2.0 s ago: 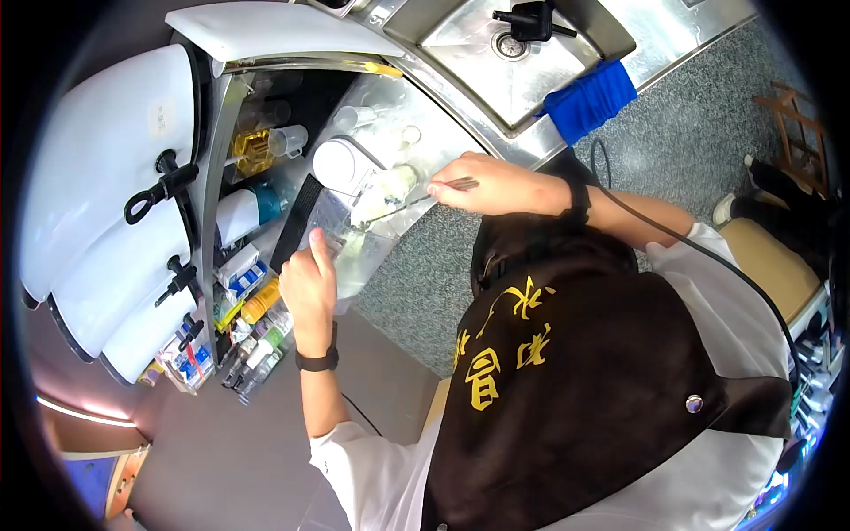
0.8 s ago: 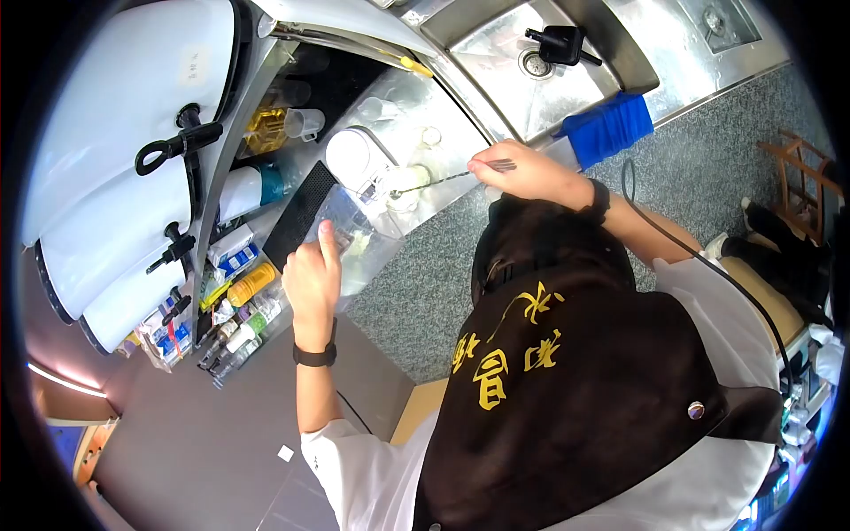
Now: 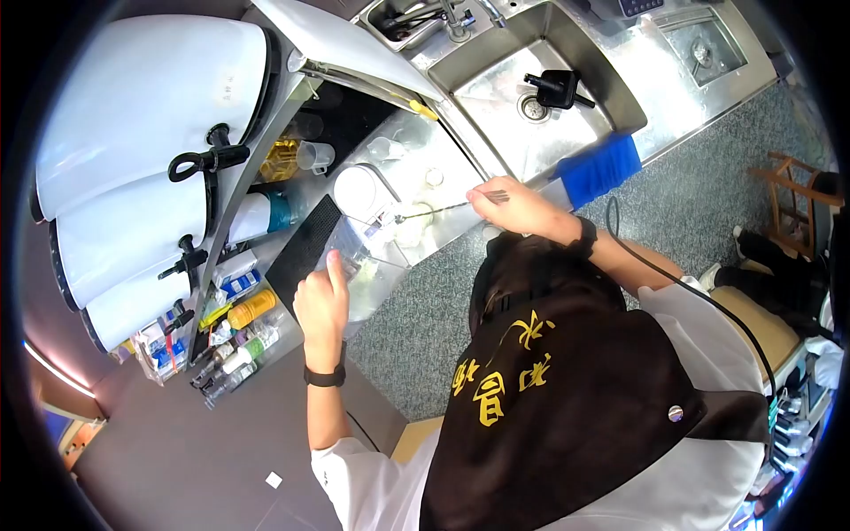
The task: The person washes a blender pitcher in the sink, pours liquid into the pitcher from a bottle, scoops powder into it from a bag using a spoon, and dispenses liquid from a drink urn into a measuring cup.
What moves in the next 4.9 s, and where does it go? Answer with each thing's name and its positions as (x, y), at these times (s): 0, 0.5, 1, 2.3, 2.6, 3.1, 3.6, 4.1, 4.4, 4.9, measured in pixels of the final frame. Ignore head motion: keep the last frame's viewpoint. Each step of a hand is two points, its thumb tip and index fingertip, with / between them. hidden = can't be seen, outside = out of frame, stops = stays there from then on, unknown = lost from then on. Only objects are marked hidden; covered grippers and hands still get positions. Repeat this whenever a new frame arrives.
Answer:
clear blender pitcher: (363, 265) (366, 264) (363, 262) (371, 271) (367, 272) (363, 281) (363, 288) stops
long twisted metal bar spoon: (452, 207) (451, 218) (441, 218) (431, 242) (440, 222) (447, 206) (436, 194) (444, 198) (440, 203) (449, 208)
left hand: (334, 250)/(334, 283) (335, 252)/(335, 284) (321, 273)/(329, 297) (340, 272)/(345, 292) (336, 271)/(343, 291) (329, 283)/(339, 302) (328, 286)/(340, 305) (332, 291)/(345, 308) stops
right hand: (468, 194)/(482, 206) (470, 203)/(486, 214) (467, 193)/(492, 221) (442, 237)/(441, 234) (456, 210)/(466, 218) (471, 185)/(489, 203) (473, 168)/(491, 189) (475, 172)/(488, 186) (463, 176)/(483, 194) (478, 185)/(501, 200)

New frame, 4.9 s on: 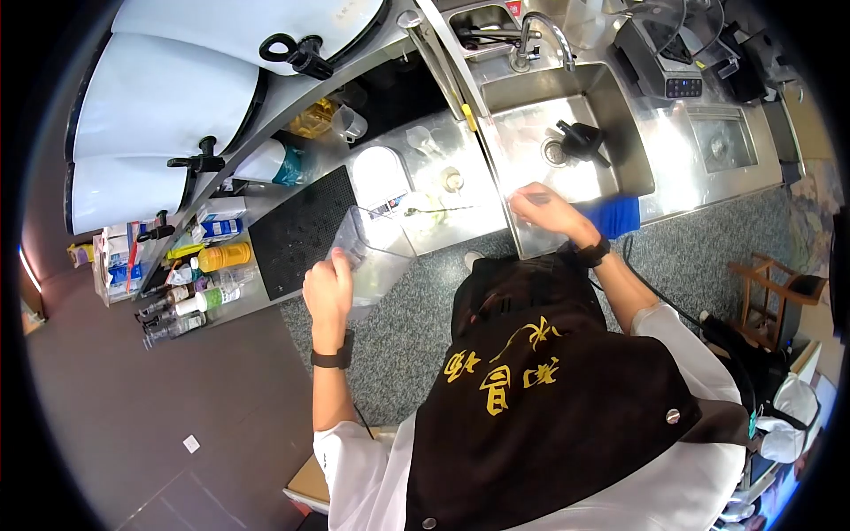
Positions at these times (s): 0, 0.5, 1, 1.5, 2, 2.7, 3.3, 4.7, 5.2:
clear blender pitcher: (371, 258) (371, 256) (372, 269) (378, 276) (381, 275) (386, 277) (390, 285) (379, 258) (391, 243)
long twisted metal bar spoon: (475, 206) (482, 207) (489, 223) (487, 207) (490, 207) (501, 214) (494, 214) (436, 247) (457, 232)
left hand: (335, 245)/(341, 272) (333, 250)/(339, 274) (332, 266)/(341, 293) (341, 273)/(350, 295) (344, 272)/(352, 295) (347, 276)/(357, 300) (351, 283)/(364, 306) (326, 306)/(342, 312) (335, 283)/(347, 294)
right hand: (509, 193)/(524, 213) (516, 201)/(526, 210) (519, 219)/(524, 217) (518, 199)/(517, 195) (526, 196)/(523, 191) (532, 192)/(551, 209) (524, 191)/(542, 208) (457, 242)/(468, 245) (484, 235)/(503, 226)

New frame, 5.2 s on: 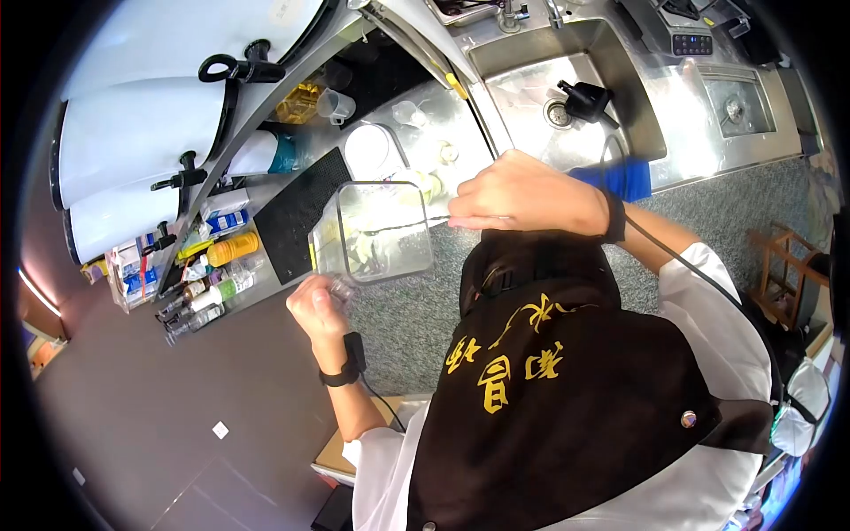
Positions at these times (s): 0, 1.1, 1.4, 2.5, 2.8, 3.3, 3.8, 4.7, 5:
clear blender pitcher: (372, 234) (365, 243) (366, 246) (353, 239) (344, 237) (349, 235) (333, 229) (357, 227) (365, 227)
long twisted metal bar spoon: (432, 222) (476, 172) (485, 171) (389, 215) (390, 219) (394, 195) (410, 248) (441, 215) (459, 203)
left hand: (315, 284)/(335, 287) (330, 250)/(342, 270) (327, 253)/(341, 277) (293, 296)/(325, 297) (289, 299)/(320, 299) (315, 290)/(317, 287) (282, 286)/(288, 286) (323, 242)/(329, 257) (335, 236)/(337, 251)
right hand: (460, 223)/(483, 210) (505, 154)/(524, 173) (516, 147)/(539, 172) (402, 197)/(421, 215) (411, 214)/(426, 223) (412, 183)/(431, 213) (444, 261)/(462, 246) (465, 218)/(477, 218) (481, 204)/(482, 206)

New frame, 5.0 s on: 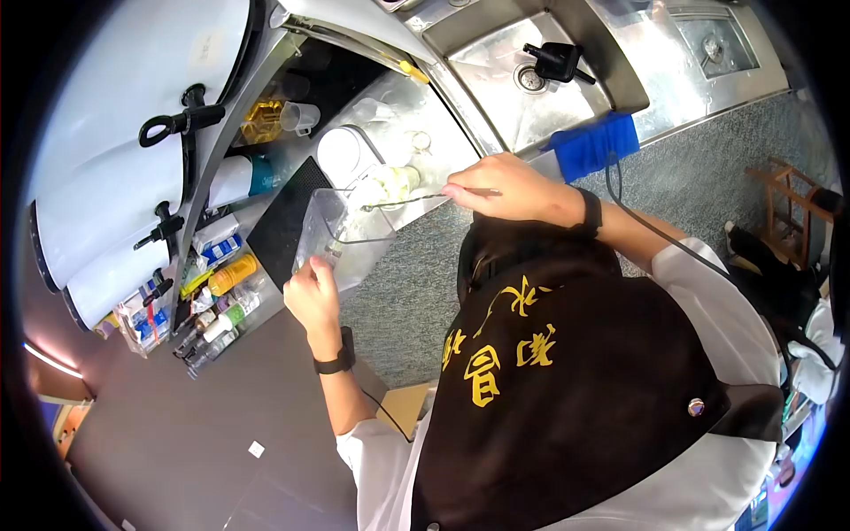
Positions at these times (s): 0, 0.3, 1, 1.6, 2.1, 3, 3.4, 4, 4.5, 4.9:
clear blender pitcher: (344, 236) (346, 243) (349, 256) (354, 265) (357, 269) (359, 271) (358, 269) (351, 266) (349, 262) (347, 259)
long twisted metal bar spoon: (429, 198) (440, 183) (405, 178) (398, 200) (411, 206) (395, 200) (389, 214) (426, 162) (444, 155) (450, 159)
left hand: (316, 253)/(322, 265) (318, 253)/(326, 270) (326, 272)/(335, 283) (329, 281)/(340, 289) (329, 287)/(346, 299) (333, 288)/(346, 295) (331, 286)/(346, 295) (321, 283)/(341, 293) (314, 281)/(335, 292) (311, 279)/(335, 291)
right hand: (451, 195)/(454, 196) (465, 172)/(480, 179) (419, 158)/(450, 165) (413, 186)/(439, 187) (432, 196)/(446, 195) (406, 182)/(436, 191) (398, 206)/(424, 208) (472, 131)/(486, 156) (493, 127)/(506, 146) (502, 130)/(520, 151)

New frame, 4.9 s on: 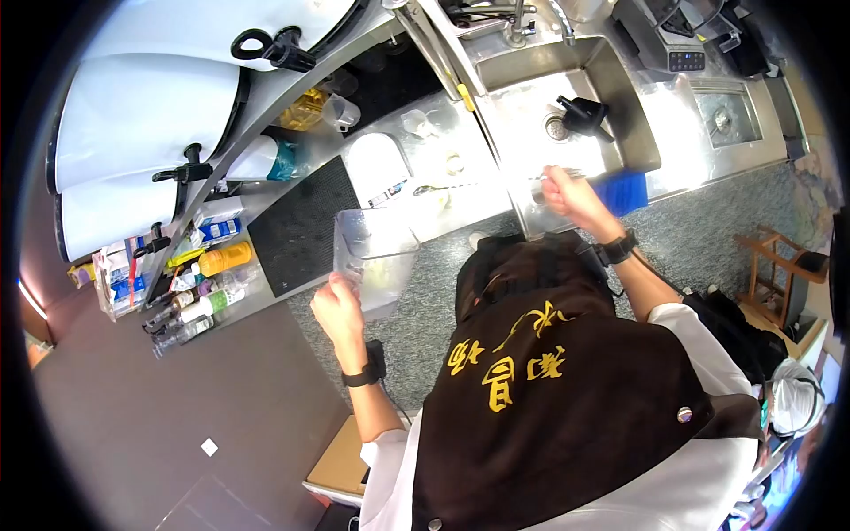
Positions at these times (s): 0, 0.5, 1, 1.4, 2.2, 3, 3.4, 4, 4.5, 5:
clear blender pitcher: (373, 258) (378, 257) (377, 247) (376, 254) (368, 251) (355, 228) (360, 226) (375, 242) (378, 252) (388, 254)
long twisted metal bar spoon: (494, 182) (487, 188) (498, 176) (446, 251) (431, 235) (408, 237) (459, 215) (499, 186) (503, 169) (490, 196)
left hand: (333, 270)/(352, 289) (332, 272)/(351, 296) (336, 286)/(355, 298) (328, 319)/(342, 316) (328, 308)/(336, 311) (303, 277)/(315, 294) (324, 253)/(328, 273) (342, 254)/(343, 277) (346, 273)/(355, 288) (346, 285)/(358, 308)
right hand: (545, 165)/(558, 187) (528, 174)/(539, 194) (543, 145)/(562, 175) (478, 253)/(505, 234) (451, 241)/(475, 236) (432, 241)/(443, 245) (478, 218)/(489, 225) (527, 172)/(539, 202) (547, 155)/(559, 178) (538, 198)/(546, 215)

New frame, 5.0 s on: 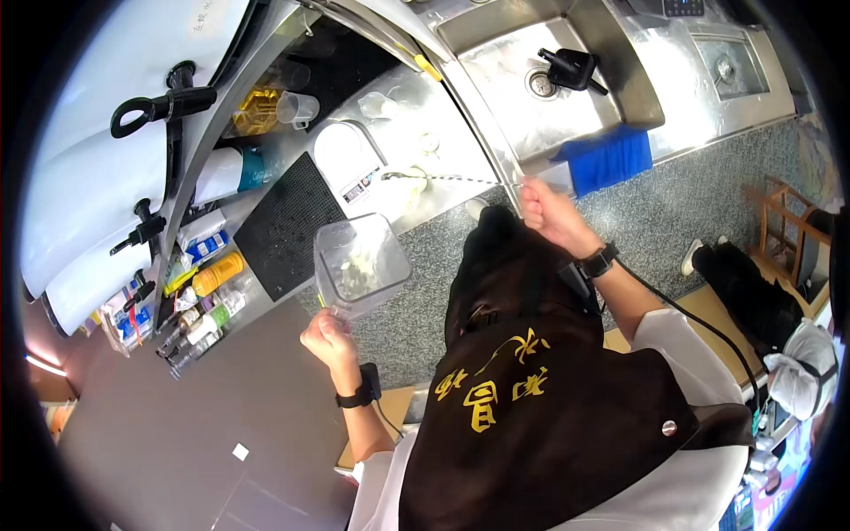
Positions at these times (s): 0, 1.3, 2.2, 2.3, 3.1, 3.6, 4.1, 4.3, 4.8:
clear blender pitcher: (361, 264) (473, 233) (548, 91) (545, 87) (535, 57) (527, 80) (545, 79) stops
long twisted metal bar spoon: (467, 179) (667, 236) outside outside (557, 6) (564, 54) (568, 62) (553, 74) (550, 64)
left hand: (320, 310)/(341, 324) (427, 287)/(421, 287) (546, 127)/(556, 144) (543, 118)/(551, 136) (547, 88)/(542, 98) (536, 105)/(521, 105) (544, 104)/(532, 101) (545, 104)/(536, 104) (547, 106)/(534, 111)
right hand: (524, 175)/(535, 195) (695, 215)/(692, 257) outside outside outside (575, 54)/(583, 60) (579, 64)/(587, 71) (557, 78)/(564, 85) (553, 68)/(563, 75)

